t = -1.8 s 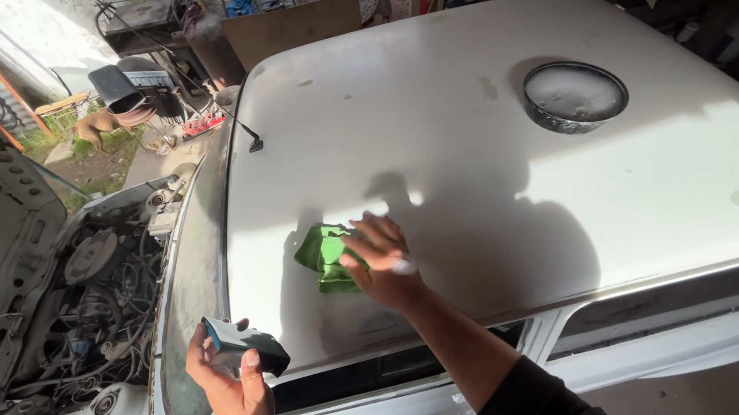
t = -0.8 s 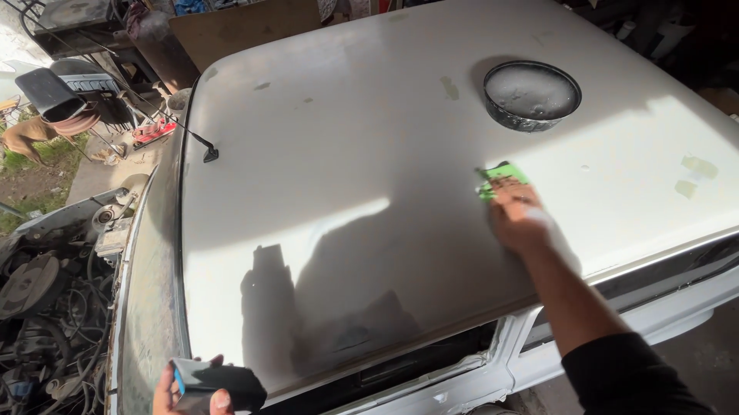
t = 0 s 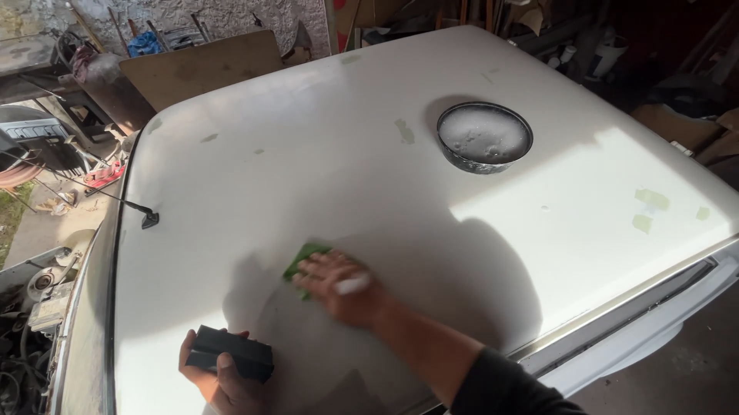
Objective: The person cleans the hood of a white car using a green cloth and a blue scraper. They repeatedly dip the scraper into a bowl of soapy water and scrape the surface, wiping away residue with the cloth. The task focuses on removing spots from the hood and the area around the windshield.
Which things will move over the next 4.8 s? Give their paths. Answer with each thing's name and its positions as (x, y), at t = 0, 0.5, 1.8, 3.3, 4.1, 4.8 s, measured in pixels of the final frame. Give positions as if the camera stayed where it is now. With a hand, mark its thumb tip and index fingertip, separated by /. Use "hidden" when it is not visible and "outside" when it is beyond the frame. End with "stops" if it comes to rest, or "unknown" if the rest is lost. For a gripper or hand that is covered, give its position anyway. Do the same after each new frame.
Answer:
green cloth: (308, 264) (426, 170) (497, 236) (500, 234) (500, 234) (423, 178)
blue scraper block with black sandpaper: (231, 353) (234, 349) (233, 351) (244, 350) (246, 350) (254, 348)
left hand: (228, 353)/(195, 333) (226, 347)/(196, 330) (228, 347)/(196, 328) (239, 347)/(209, 326) (241, 347)/(212, 324) (248, 345)/(221, 324)
right hand: (330, 286)/(311, 271) (418, 185)/(420, 167) (434, 277)/(436, 246) (357, 213)/(372, 178) (372, 219)/(389, 185) (420, 185)/(424, 162)

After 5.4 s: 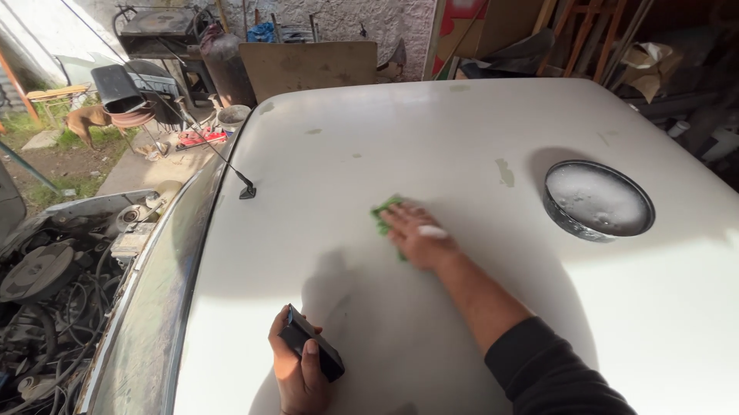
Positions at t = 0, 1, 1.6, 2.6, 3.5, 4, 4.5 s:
green cloth: (390, 219) (623, 299) (350, 232) (577, 299) (434, 359) (437, 348) (453, 337)
blue scraper block with black sandpaper: (312, 344) (311, 339) (308, 344) (290, 329) outside outside (241, 379)
left hand: (311, 340)/(287, 312) (310, 337)/(287, 308) (309, 340)/(285, 311) (291, 327)/(267, 305) outside/(284, 386) outside (252, 400)/(224, 371)
right hand: (395, 237)/(390, 216) (605, 307)/(619, 288) (356, 252)/(352, 225) (555, 324)/(554, 298) (428, 376)/(425, 339) (436, 372)/(434, 336) (453, 356)/(452, 319)

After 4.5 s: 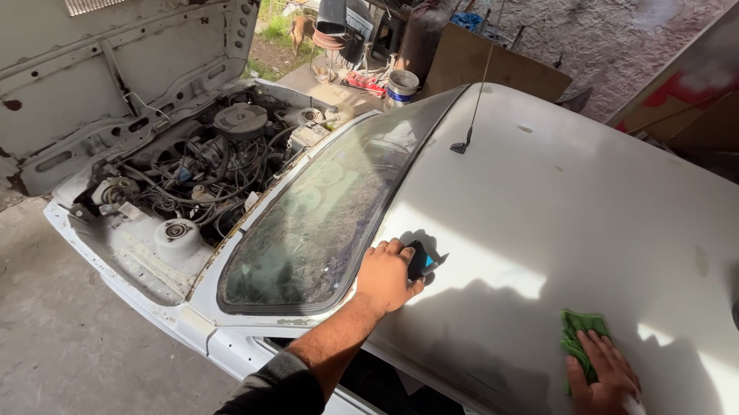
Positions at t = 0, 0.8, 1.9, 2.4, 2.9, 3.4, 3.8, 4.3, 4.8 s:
green cloth: (583, 341) (589, 354) (589, 354) (589, 354) (589, 354) (589, 354) (589, 354) (589, 354) (576, 323)
blue scraper block with black sandpaper: (418, 261) (516, 300) hidden outside outside (630, 282) (476, 240) (439, 238) (414, 238)
left hand: (419, 278)/(405, 249) (460, 292)/(455, 252) (463, 288)/(450, 243) (456, 290)/(447, 243) (460, 286)/(447, 242) (464, 287)/(447, 242) (456, 286)/(442, 237) (454, 260)/(428, 238) (422, 250)/(402, 237)
right hand: (571, 356)/(583, 330) (532, 340)/(564, 308) outside outside outside unknown

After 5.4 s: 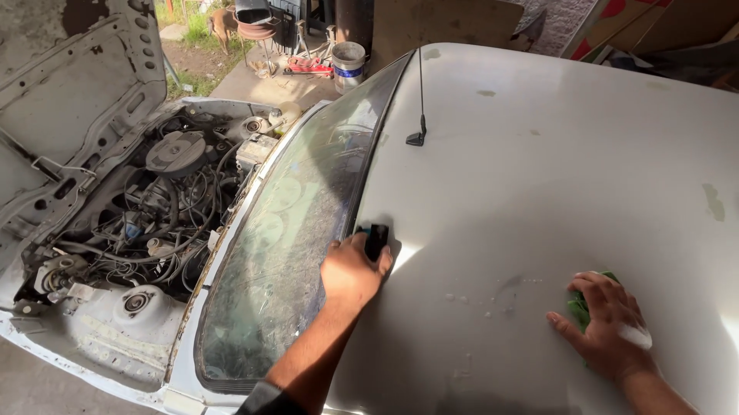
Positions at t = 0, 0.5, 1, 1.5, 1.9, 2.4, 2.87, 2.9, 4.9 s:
green cloth: (589, 300) (588, 306) (585, 298) (586, 307) (581, 303) (586, 303) (539, 338) (538, 339) hidden
blue scraper block with black sandpaper: (373, 241) (391, 168) (397, 134) (394, 151) (390, 181) (411, 267) stops
left hand: (387, 250)/(361, 241) (402, 175)/(386, 165) (405, 143)/(386, 143) (406, 148)/(384, 142) (402, 191)/(381, 172) (393, 296)/(428, 277) (301, 389)/(296, 362) (299, 390)/(294, 365) outside
right hand: (554, 317)/(575, 288) (556, 318)/(575, 290) (556, 319)/(573, 291) (556, 320)/(573, 291) (554, 316)/(571, 289) (562, 306)/(580, 279) (518, 345)/(550, 312) (520, 349)/(549, 316) unknown

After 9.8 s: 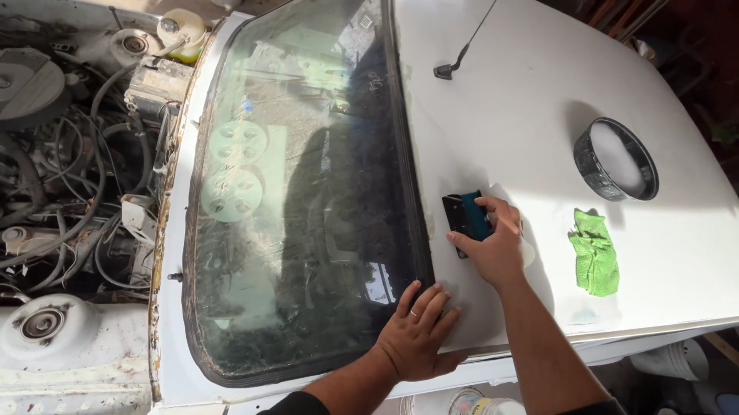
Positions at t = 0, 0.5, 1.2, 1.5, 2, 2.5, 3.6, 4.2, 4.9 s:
blue scraper block with black sandpaper: (468, 219) (454, 232) (447, 226) (447, 229) (457, 233) (449, 236) (441, 196) (445, 207) (437, 191)
left hand: (461, 353)/(454, 311) (460, 350)/(452, 313) (459, 351)/(448, 312) (457, 351)/(448, 312) (460, 349)/(447, 308) (457, 348)/(448, 306) (458, 358)/(438, 313) stops
right hand: (452, 234)/(480, 201) (437, 233)/(452, 213) (429, 225)/(440, 216) (429, 226)/(441, 216) (441, 240)/(462, 223) (430, 223)/(449, 216) (428, 208)/(443, 198) stops

